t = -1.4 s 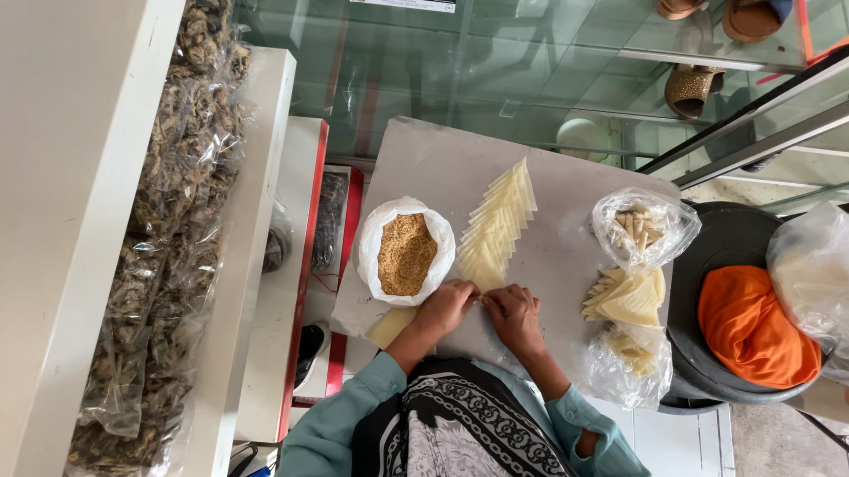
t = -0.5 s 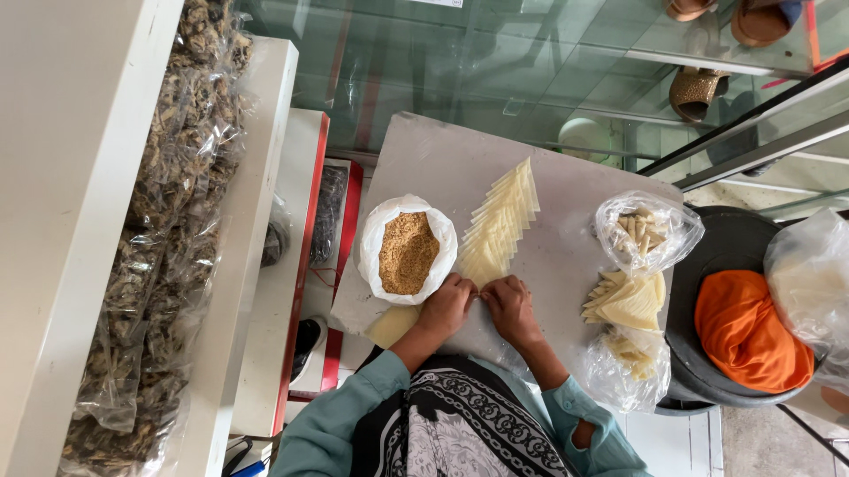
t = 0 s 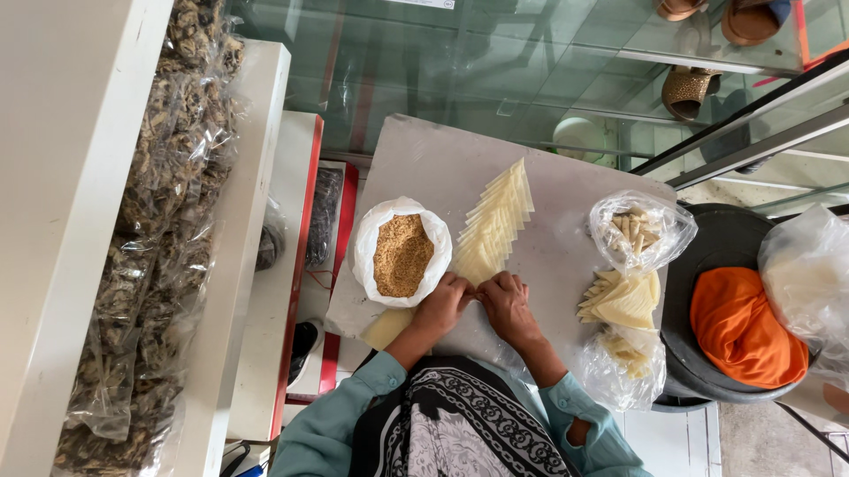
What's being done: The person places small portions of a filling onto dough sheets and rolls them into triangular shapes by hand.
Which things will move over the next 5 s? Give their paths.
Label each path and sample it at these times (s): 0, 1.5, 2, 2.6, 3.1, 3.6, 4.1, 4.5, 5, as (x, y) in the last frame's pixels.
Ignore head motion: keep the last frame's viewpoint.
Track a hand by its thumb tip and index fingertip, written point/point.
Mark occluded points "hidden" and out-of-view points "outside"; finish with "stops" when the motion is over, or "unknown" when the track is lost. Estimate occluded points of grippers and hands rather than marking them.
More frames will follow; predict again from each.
pale triangular dough sheet: (474, 293) (471, 295) (470, 291) (473, 285) (479, 276) (485, 267) (491, 258) (512, 258) hidden
left hand: (471, 298)/(469, 292) (465, 295)/(465, 292) (465, 288)/(462, 286) (470, 290)/(467, 272) (469, 301)/(462, 271) (472, 300)/(461, 275) stops
right hand: (481, 296)/(480, 290) (478, 298)/(479, 292) (483, 304)/(476, 290) (490, 313)/(481, 283) (487, 305)/(478, 269) (510, 275)/(482, 238) (475, 270)/(474, 260) (521, 257)/(512, 256) (629, 226)/(651, 217)

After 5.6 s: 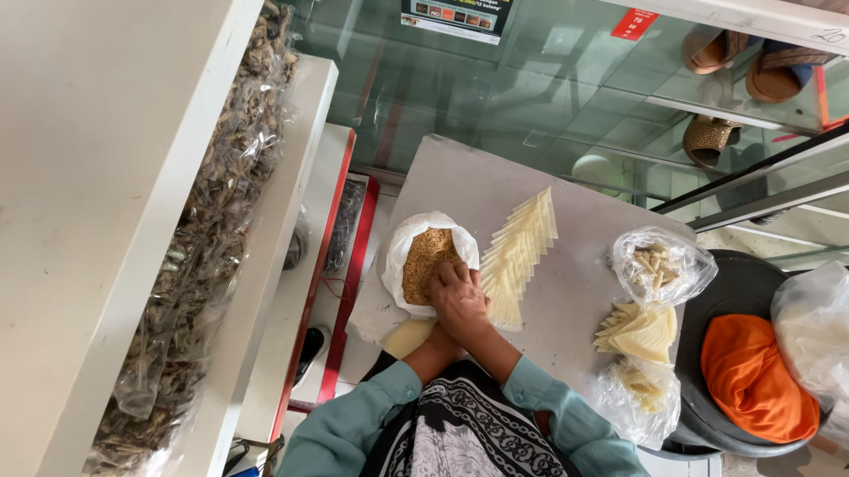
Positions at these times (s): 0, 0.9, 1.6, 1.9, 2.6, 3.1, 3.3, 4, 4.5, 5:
right hand: (438, 292)/(436, 284) (501, 300)/(504, 298) (524, 338)/(517, 306) (529, 334)/(522, 309) (441, 291)/(439, 282) (487, 290)/(487, 288) (508, 306)/(509, 304) (508, 309)/(509, 305) (518, 331)/(527, 324) (518, 327)/(524, 319)

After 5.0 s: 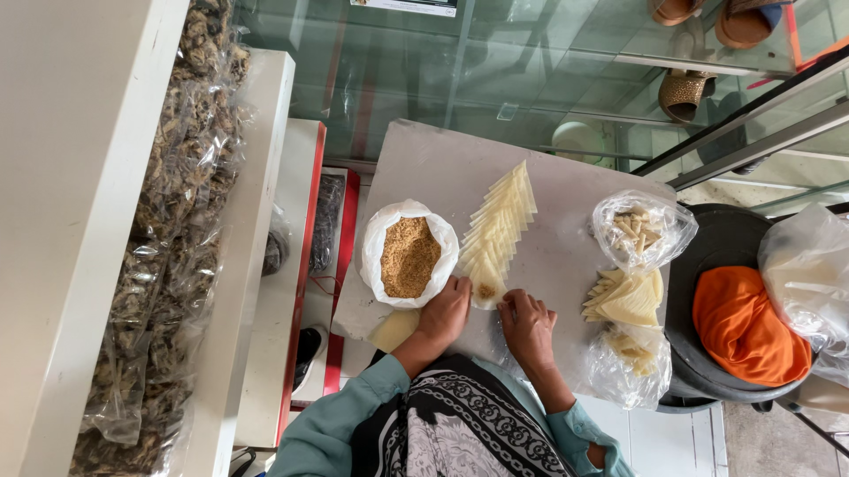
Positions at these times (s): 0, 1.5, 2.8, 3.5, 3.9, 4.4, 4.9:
left hand: (463, 296)/(464, 286) (474, 297)/(478, 283) (473, 303)/(478, 293) (473, 303)/(478, 293) (468, 298)/(475, 288) (475, 283)/(476, 276) (473, 296)/(477, 283)
right hand: (501, 306)/(507, 298) (506, 301)/(509, 291) (486, 304)/(486, 292) (488, 307)/(489, 291) (489, 297)/(488, 286) (490, 287)/(492, 276) (486, 291)/(484, 285)

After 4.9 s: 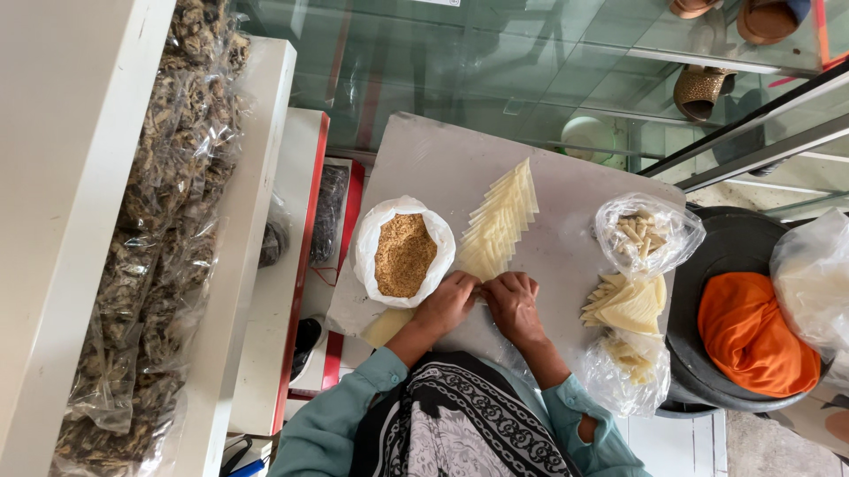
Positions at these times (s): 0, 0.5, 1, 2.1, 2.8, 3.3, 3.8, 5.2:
pale triangular dough sheet: (480, 288) (479, 285) (477, 283) (474, 281) (474, 278) (490, 272) (505, 265) hidden
left hand: (472, 298)/(477, 285) (471, 283)/(473, 283) (468, 286)/(470, 283) (464, 285)/(468, 280) (469, 285)/(466, 279) (468, 286)/(463, 279) (472, 286)/(464, 282) (464, 315)/(470, 289)
right hand: (485, 293)/(484, 287) (483, 290)/(485, 282) (487, 288)/(482, 282) (481, 285)/(478, 280) (488, 300)/(482, 275) (485, 283)/(482, 249) (504, 269)/(502, 250) (430, 288)/(431, 267)

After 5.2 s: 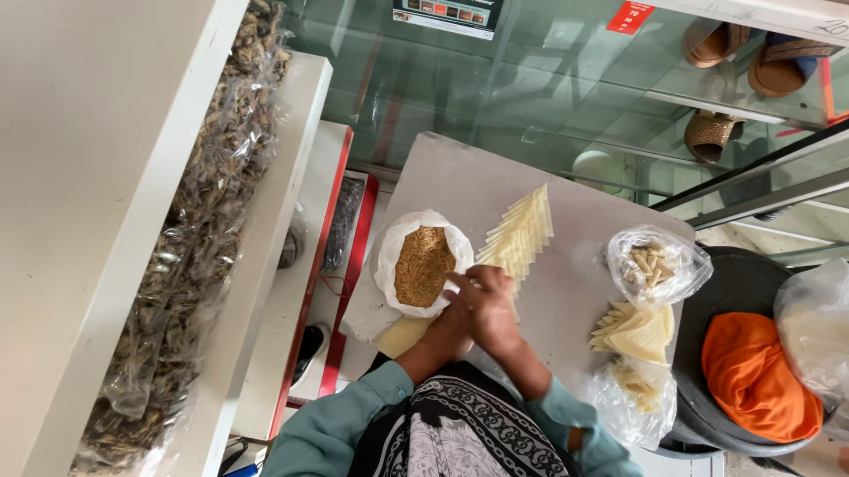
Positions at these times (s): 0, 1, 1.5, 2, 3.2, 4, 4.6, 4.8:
left hand: (477, 327)/(485, 302) (470, 330)/(469, 324) (472, 326)/(475, 311) (474, 322)/(477, 311) (479, 309)/(475, 285) (476, 306)/(483, 295) (485, 312)/(490, 303) (485, 313)/(489, 302)
right hand: (449, 297)/(451, 277) (437, 268)/(441, 265) (493, 300)/(495, 294) (514, 328)/(502, 296) (507, 320)/(514, 316) (515, 314)/(509, 309) (503, 316)/(505, 308) (497, 318)/(501, 307)

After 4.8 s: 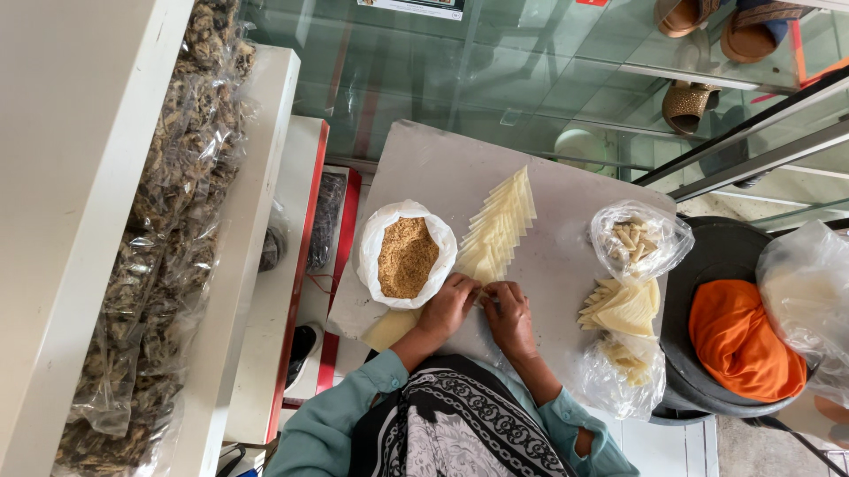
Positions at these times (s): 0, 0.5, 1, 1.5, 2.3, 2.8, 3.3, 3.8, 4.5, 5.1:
pale triangular dough sheet: (482, 294) (477, 294) (481, 286) (480, 280) (476, 275) (479, 277) (477, 271) (482, 270) (484, 270) (488, 259)
left hand: (473, 296)/(477, 284) (471, 313)/(480, 290) (465, 292)/(472, 287) (470, 281)/(474, 276) (467, 278)/(470, 273) (463, 284)/(470, 277) (467, 275)/(469, 271) (466, 277)/(473, 271) (467, 274)/(472, 268) (474, 265)/(478, 257)
right hand: (486, 300)/(489, 289) (484, 316)/(482, 293) (490, 298)/(485, 286) (487, 293)/(484, 283) (482, 288)/(483, 282) (483, 289)/(486, 277) (488, 280)/(482, 275) (485, 277)/(483, 272) (487, 275)/(487, 266) (492, 272)/(488, 263)

